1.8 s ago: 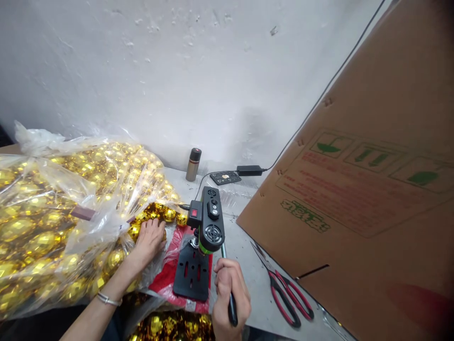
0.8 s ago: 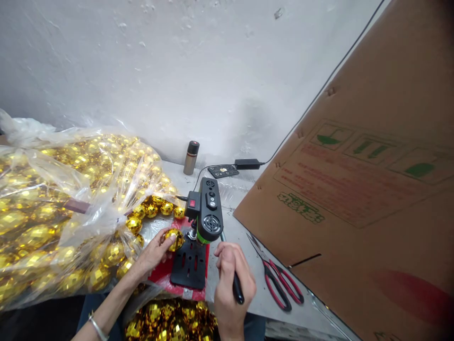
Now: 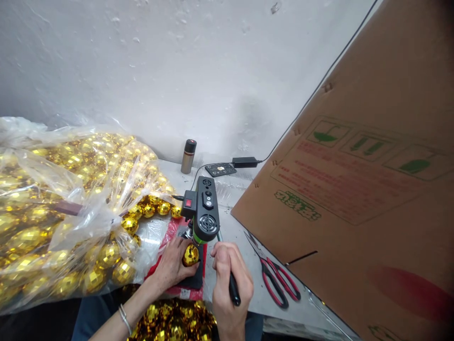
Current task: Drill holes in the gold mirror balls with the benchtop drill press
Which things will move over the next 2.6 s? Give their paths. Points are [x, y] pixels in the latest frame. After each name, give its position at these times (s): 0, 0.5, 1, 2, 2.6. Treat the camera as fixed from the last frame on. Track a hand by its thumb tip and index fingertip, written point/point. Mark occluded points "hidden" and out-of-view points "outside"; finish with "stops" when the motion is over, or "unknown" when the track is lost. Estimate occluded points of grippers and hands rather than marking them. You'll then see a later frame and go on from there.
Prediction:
drill press lever with black grip: [231, 282] [220, 290] [221, 293] [220, 293] [211, 289]
right hand: [223, 249]/[210, 262] [215, 266]/[204, 278] [215, 268]/[203, 276] stops

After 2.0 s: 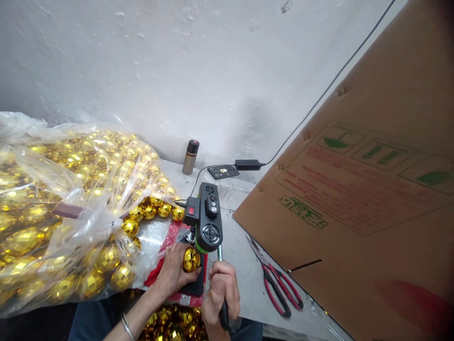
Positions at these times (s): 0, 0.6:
drill press lever with black grip: [223, 305] [214, 299]

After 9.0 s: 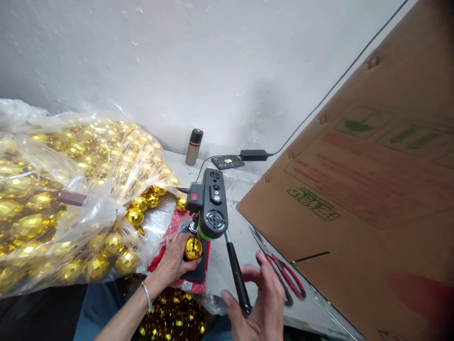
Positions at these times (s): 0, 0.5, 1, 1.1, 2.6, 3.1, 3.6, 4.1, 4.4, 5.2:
gold mirror ball: [193, 249] [194, 249] [194, 250] [194, 250] [189, 265] hidden hidden hidden hidden hidden
gold mirror ball: [182, 204] [182, 204] [182, 204] [182, 204] [182, 204] [183, 216] [184, 229] [185, 243] [190, 246] [194, 249]
drill press lever with black grip: [238, 278] [228, 295] [229, 299] [228, 299] [239, 278] [240, 280] [240, 283] [241, 287] [240, 288] [227, 296]
left hand: [195, 258]/[194, 239] [194, 258]/[194, 245] [194, 259]/[194, 241] [194, 259]/[194, 241] [188, 279]/[190, 245] [189, 210]/[194, 202] unknown
right hand: [232, 286]/[259, 266] [222, 274]/[212, 285] [222, 277]/[210, 285] [222, 277]/[210, 285] [234, 252]/[218, 269] unknown

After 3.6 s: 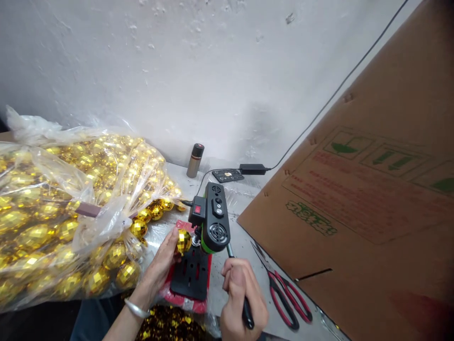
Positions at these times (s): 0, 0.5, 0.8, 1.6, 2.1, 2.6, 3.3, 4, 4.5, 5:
gold mirror ball: [185, 243] [185, 258] [191, 261] [194, 264] [195, 265] [195, 265] [195, 262] hidden hidden hidden
gold mirror ball: hidden [177, 226] [177, 226] [177, 226] [177, 226] [177, 226] [177, 226] [178, 223] [177, 229] [187, 260]
drill press lever with black grip: [243, 300] [245, 303] [244, 303] [230, 311] [229, 312] [227, 309] [214, 299] [236, 304] [238, 306] [248, 297]
right hand: [234, 268]/[222, 291] [235, 270]/[224, 291] [234, 270]/[222, 286] [226, 288]/[210, 297] [225, 288]/[210, 299] [225, 287]/[211, 299] [216, 292]/[203, 294] [230, 273]/[217, 292] [230, 276]/[217, 290] [238, 261]/[226, 286]

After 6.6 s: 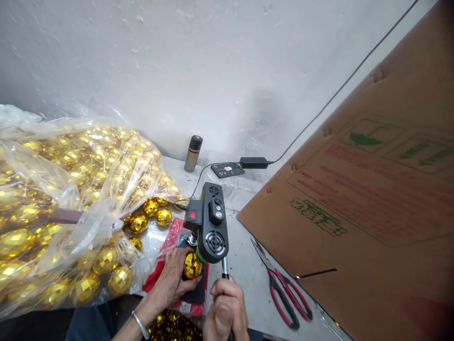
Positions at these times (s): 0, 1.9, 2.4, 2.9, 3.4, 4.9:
gold mirror ball: [164, 218] [171, 232] [187, 261] [190, 267] stops
drill press lever with black grip: [228, 320] hidden [245, 322] [243, 323] hidden [218, 305]
left hand: [193, 275]/[193, 257] [175, 230]/[171, 223] [189, 269]/[185, 249] [191, 278]/[189, 253] [193, 275]/[191, 255] [194, 275]/[193, 255]

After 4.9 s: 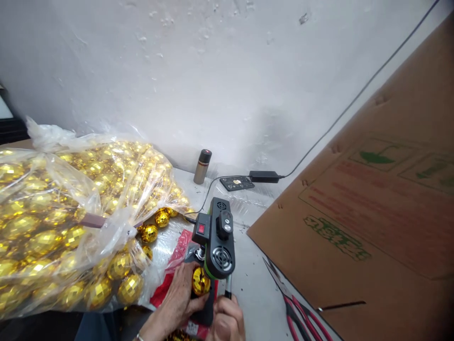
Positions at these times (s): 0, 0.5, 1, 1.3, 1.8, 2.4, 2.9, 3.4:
gold mirror ball: [149, 233] [149, 233] [165, 243] [176, 250] [194, 274] [199, 278] stops
drill press lever with black grip: [228, 324] [236, 331] [248, 340] outside [258, 340] outside outside outside
left hand: [202, 292]/[201, 269] [198, 301]/[198, 270] [152, 232]/[157, 228] [179, 248]/[178, 240] [196, 282]/[195, 259] [203, 288]/[202, 269] stops

